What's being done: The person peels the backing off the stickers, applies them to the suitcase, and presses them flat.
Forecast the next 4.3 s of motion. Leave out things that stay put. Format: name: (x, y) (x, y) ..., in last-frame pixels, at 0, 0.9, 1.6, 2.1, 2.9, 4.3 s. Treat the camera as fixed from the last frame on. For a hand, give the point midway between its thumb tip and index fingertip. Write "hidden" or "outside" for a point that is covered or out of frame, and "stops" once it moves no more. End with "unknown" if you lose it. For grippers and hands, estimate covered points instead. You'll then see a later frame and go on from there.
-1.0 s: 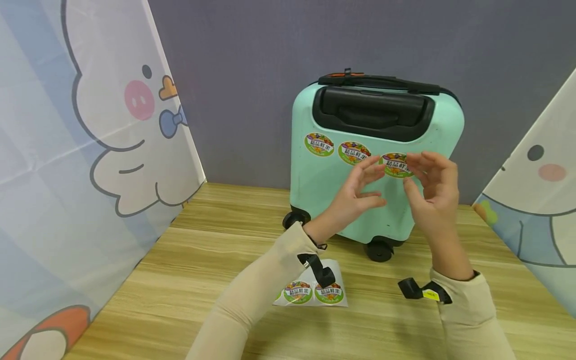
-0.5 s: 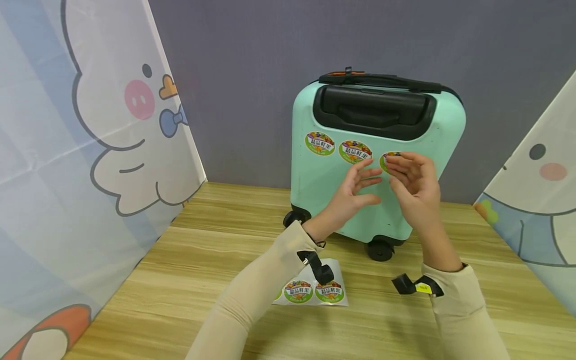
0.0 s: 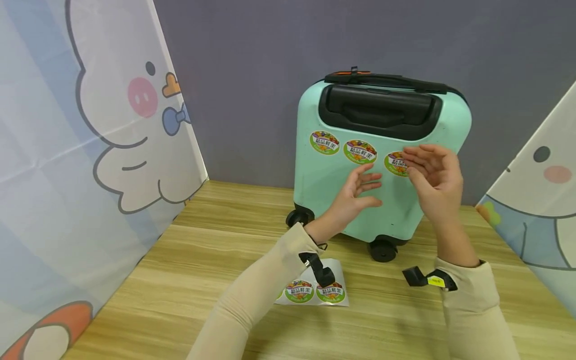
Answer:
left hand: (381, 181) (370, 190) (341, 208) (309, 223) (267, 245) (265, 282)
right hand: (421, 155) (411, 184) (370, 213) (346, 231) (319, 256) (303, 287)

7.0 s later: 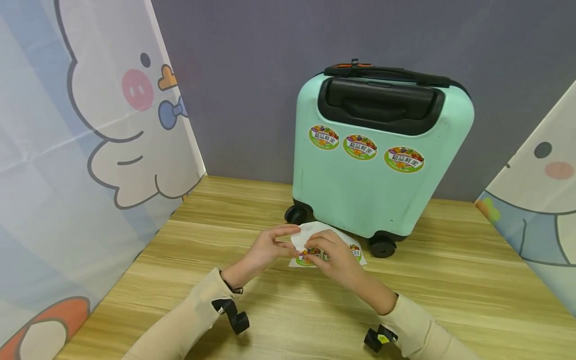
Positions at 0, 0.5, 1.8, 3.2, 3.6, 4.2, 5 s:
white sticker backing sheet: (325, 245) (325, 246) (326, 247) (326, 250) (324, 254) stops
oval fruit sticker: (309, 257) (309, 259) (309, 262) (312, 271) (315, 269) (317, 262) (318, 251)
oval fruit sticker: hidden (332, 255) hidden hidden hidden (328, 266) (324, 264)
left hand: (298, 244) (297, 245) (293, 246) (290, 248) (288, 250) (285, 251) (278, 238)
right hand: (304, 259) (307, 259) (309, 260) (313, 267) (314, 263) (317, 257) (319, 244)

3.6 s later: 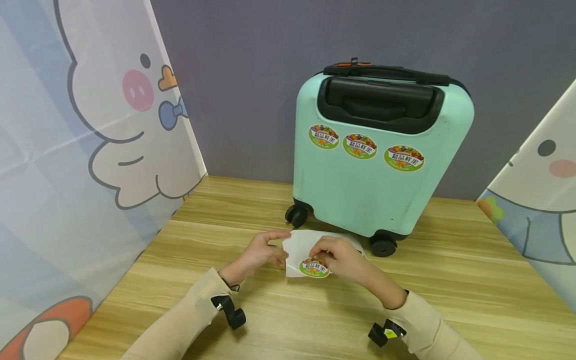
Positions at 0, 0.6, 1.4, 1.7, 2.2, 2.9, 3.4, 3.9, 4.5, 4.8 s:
oval fruit sticker: (315, 268) (317, 261) (318, 250) (318, 245) (317, 239) (318, 235) (316, 228) (314, 218) (314, 202) (313, 194)
left hand: (289, 249) (286, 251) (279, 238) (283, 234) (299, 238) (304, 239) (303, 230) (300, 221) (300, 203) (300, 197)
right hand: (314, 262) (317, 256) (319, 244) (321, 238) (319, 231) (320, 228) (320, 220) (321, 206) (325, 190) (324, 185)

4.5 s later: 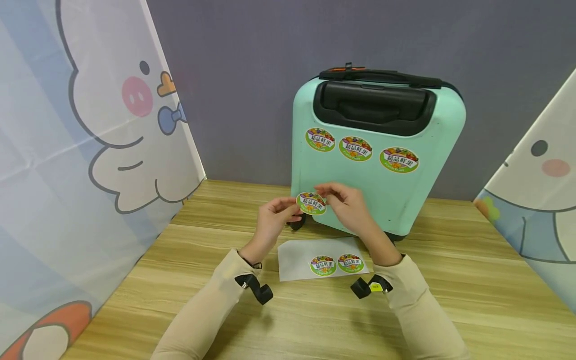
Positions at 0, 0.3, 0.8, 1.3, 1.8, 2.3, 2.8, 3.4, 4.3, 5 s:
oval fruit sticker: (311, 204) (311, 196) (312, 186) (312, 177) (312, 171) stops
left hand: (298, 205) (298, 199) (299, 191) (301, 184) (302, 178) (302, 176) stops
right hand: (322, 192) (321, 187) (320, 182) (320, 176) (321, 172) (319, 172) (318, 175) (320, 178) (324, 179) (320, 174)

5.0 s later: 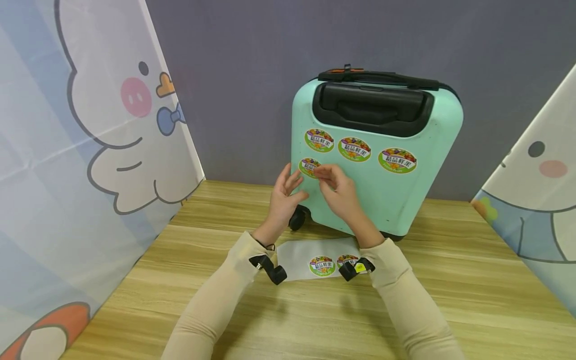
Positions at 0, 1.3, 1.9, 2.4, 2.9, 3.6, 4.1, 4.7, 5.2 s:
left hand: (297, 176) (294, 183) (293, 184) (293, 186) (295, 192) (302, 209) (305, 225) (311, 251) (311, 264)
right hand: (319, 174) (306, 164) (304, 178) (316, 185) (325, 186) (330, 205) (327, 223) (324, 243) (324, 253)

